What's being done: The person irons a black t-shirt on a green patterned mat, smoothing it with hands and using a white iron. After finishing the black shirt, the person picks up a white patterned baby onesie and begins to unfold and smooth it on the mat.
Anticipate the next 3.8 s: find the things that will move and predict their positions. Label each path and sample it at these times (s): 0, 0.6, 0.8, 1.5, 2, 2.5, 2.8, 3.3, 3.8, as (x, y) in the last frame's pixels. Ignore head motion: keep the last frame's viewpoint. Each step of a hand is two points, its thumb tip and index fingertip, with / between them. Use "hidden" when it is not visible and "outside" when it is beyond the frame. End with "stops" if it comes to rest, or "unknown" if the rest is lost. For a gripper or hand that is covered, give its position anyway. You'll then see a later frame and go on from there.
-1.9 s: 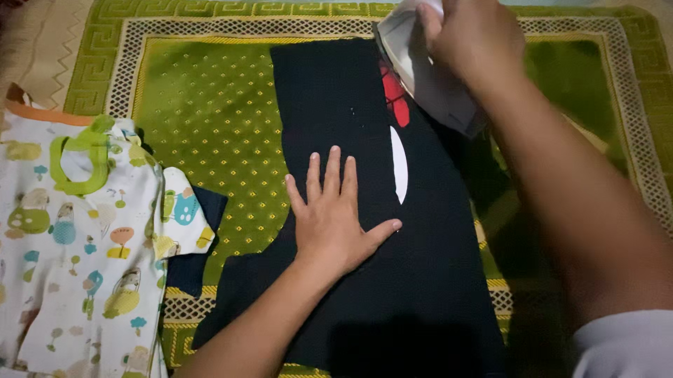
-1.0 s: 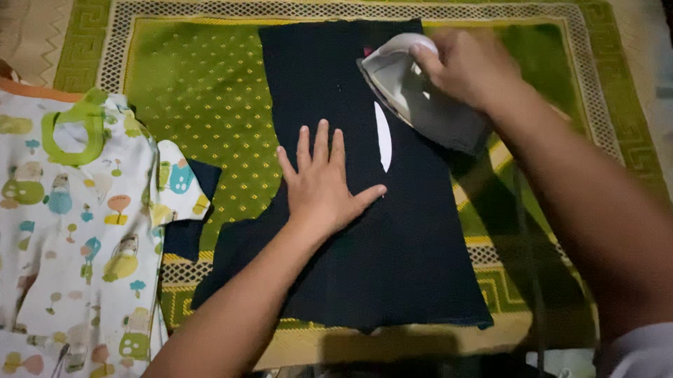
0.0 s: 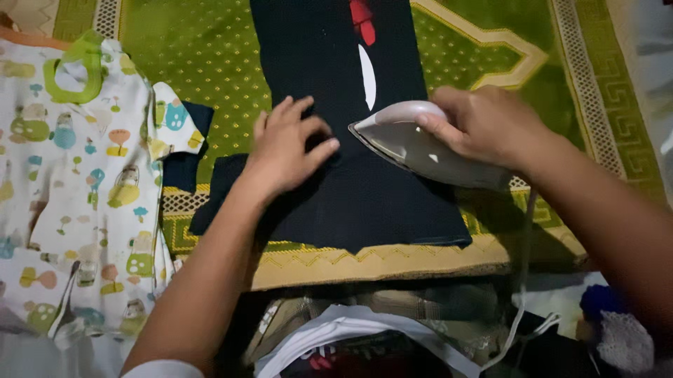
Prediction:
white clothes iron: (429, 145) (442, 168) (423, 184) (391, 223) (370, 236) (390, 175) (469, 102) (587, 62) (593, 87)
black t-shirt: (342, 126) (342, 126) (342, 126) (342, 126) (342, 126) (342, 126) (342, 126) (346, 135) (350, 137)
left hand: (335, 151)/(324, 137) (328, 165)/(318, 168) (326, 165)/(315, 169) (324, 169)/(311, 171) (280, 170)/(287, 163) (285, 177)/(280, 156) (276, 179)/(269, 164) (217, 232)/(189, 221) (224, 237)/(195, 222)
right hand: (422, 121)/(439, 117) (434, 151)/(445, 141) (421, 173)/(441, 163) (394, 233)/(409, 212) (376, 237)/(392, 216) (387, 161)/(410, 151) (498, 78)/(503, 79) (613, 89)/(656, 72) (588, 130)/(618, 121)

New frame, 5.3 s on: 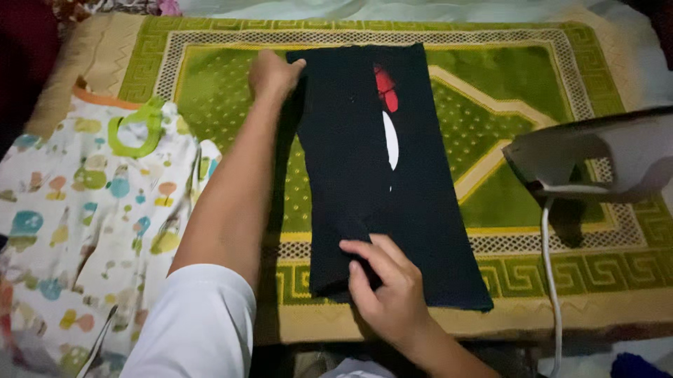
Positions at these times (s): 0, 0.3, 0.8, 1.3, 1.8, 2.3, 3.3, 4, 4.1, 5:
black t-shirt: (379, 178) (380, 178) (393, 177) (400, 172) (398, 165) (400, 160) (397, 164) (396, 162) (396, 162) (395, 174)
left hand: (301, 64)/(277, 65) (299, 58)/(285, 60) (361, 38)/(350, 29) (378, 43)/(375, 33) (376, 34)/(370, 24) (377, 42)/(363, 26) (387, 296)/(390, 239) (380, 302)/(387, 267) (380, 302)/(387, 268) (381, 309)/(386, 271)
right hand: (355, 265)/(347, 245) (362, 258)/(358, 242) (392, 279)/(401, 257) (441, 267)/(452, 247) (455, 242)/(458, 228) (456, 246)/(461, 226) (451, 204)/(444, 183) (432, 197)/(439, 193) (434, 197)/(442, 192) (361, 111)/(361, 85)

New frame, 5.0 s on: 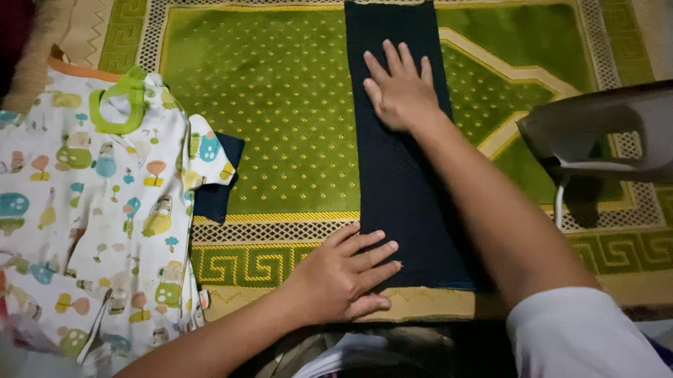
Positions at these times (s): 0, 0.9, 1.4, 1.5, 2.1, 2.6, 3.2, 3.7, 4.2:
white clothes iron: (602, 131) (602, 131) (602, 131) (602, 131) (602, 131) (602, 131) (602, 131) (602, 131) (581, 142)
left hand: (389, 306)/(395, 265) (381, 137)/(359, 93) (366, 101)/(364, 65) (366, 79)/(361, 45) (386, 19)/outside (383, 163)/(376, 121) (393, 263)/(384, 201) (405, 289)/(398, 225) (406, 277)/(407, 254)
right hand: (368, 83)/(368, 53) (390, 82)/(399, 54) (382, 103)/(392, 68) (380, 107)/(395, 69) (380, 107)/(395, 68) (395, 111)/(394, 80) (424, 226)/(456, 178) (595, 179)/(638, 173) (625, 126)/(620, 124)

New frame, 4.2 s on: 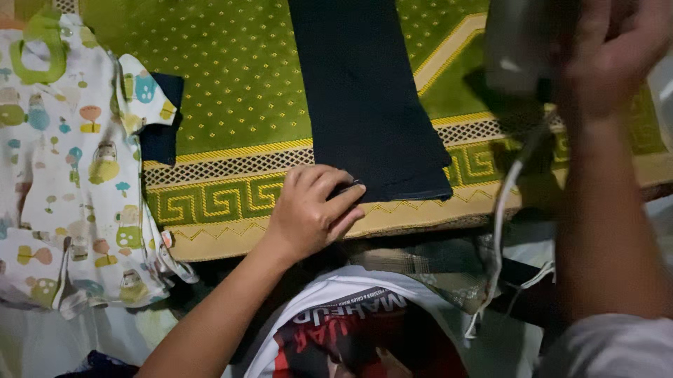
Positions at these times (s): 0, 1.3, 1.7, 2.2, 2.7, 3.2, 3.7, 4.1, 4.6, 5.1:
white clothes iron: (531, 44) (377, 115) (388, 138) (364, 162) (354, 177) (364, 176) (387, 116) (360, 64) (367, 65) (360, 26)
left hand: (361, 211)/(360, 188) (357, 211)/(355, 190) (304, 98)/(311, 81) (322, 120)/(320, 103) (318, 122)/(316, 107) (262, 78)/(263, 69) (360, 177)/(355, 156) (359, 179)/(358, 157) (375, 161)/(376, 122) (376, 164)/(382, 122)
right hand: (576, 19)/(573, 19) (354, 100)/(378, 89) (380, 132)/(401, 123) (361, 168)/(376, 151) (347, 203)/(370, 179) (372, 176)/(389, 166) (367, 96)/(389, 86) (330, 36)/(358, 30) (340, 38)/(367, 32) outside

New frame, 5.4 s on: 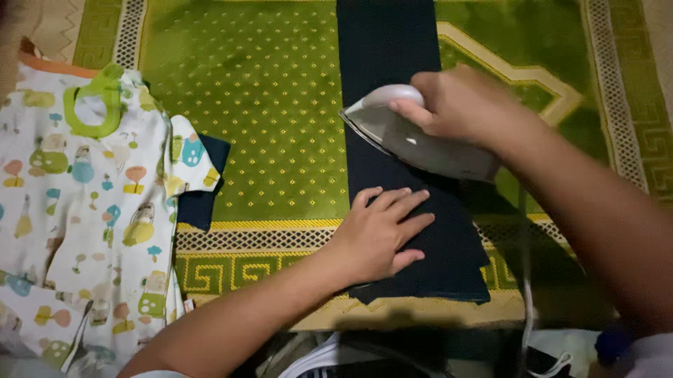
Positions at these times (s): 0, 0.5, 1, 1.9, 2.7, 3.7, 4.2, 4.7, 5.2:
white clothes iron: (419, 134) (414, 86) (405, 53) hidden (407, 101) (397, 57) (407, 44) (456, 23) (434, 65)
left hand: (421, 258)/(432, 213) (431, 224)/(424, 163) (432, 218)/(430, 157) (433, 214)/(431, 152) (328, 111)/(316, 71) (356, 122)/(347, 85) stops
right hand: (396, 106)/(421, 100) (391, 49)/(416, 46) (380, 12)/(407, 11) unknown

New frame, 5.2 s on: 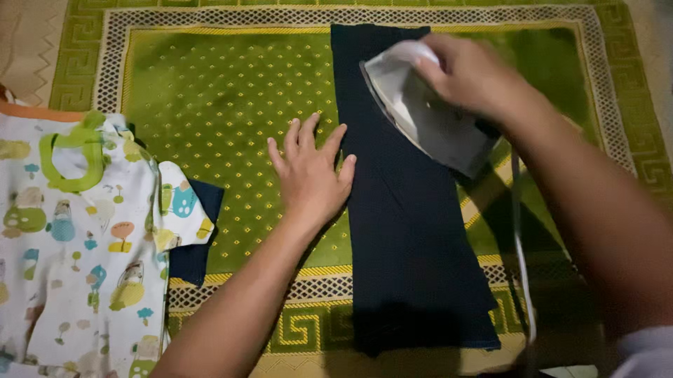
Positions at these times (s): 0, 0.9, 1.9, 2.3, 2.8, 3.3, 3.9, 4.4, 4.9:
white clothes iron: (429, 107) (434, 191) (401, 280) (406, 305) (439, 272) (407, 184) (385, 93) (380, 48) (390, 47)
left hand: (351, 162)/(341, 128) (327, 152)/(340, 128) (372, 187)/(370, 146) (369, 189)/(366, 147) (323, 146)/(320, 108) (356, 187)/(294, 102) (358, 198)/(341, 132) (359, 199)/(349, 141) (358, 198)/(341, 140)
right hand: (412, 66)/(414, 49) (417, 169)/(420, 150) (393, 290)/(384, 254) (388, 334)/(378, 293) (450, 274)/(440, 240) (389, 159)/(397, 138) (362, 56)/(378, 44) outside/(380, 2) outside

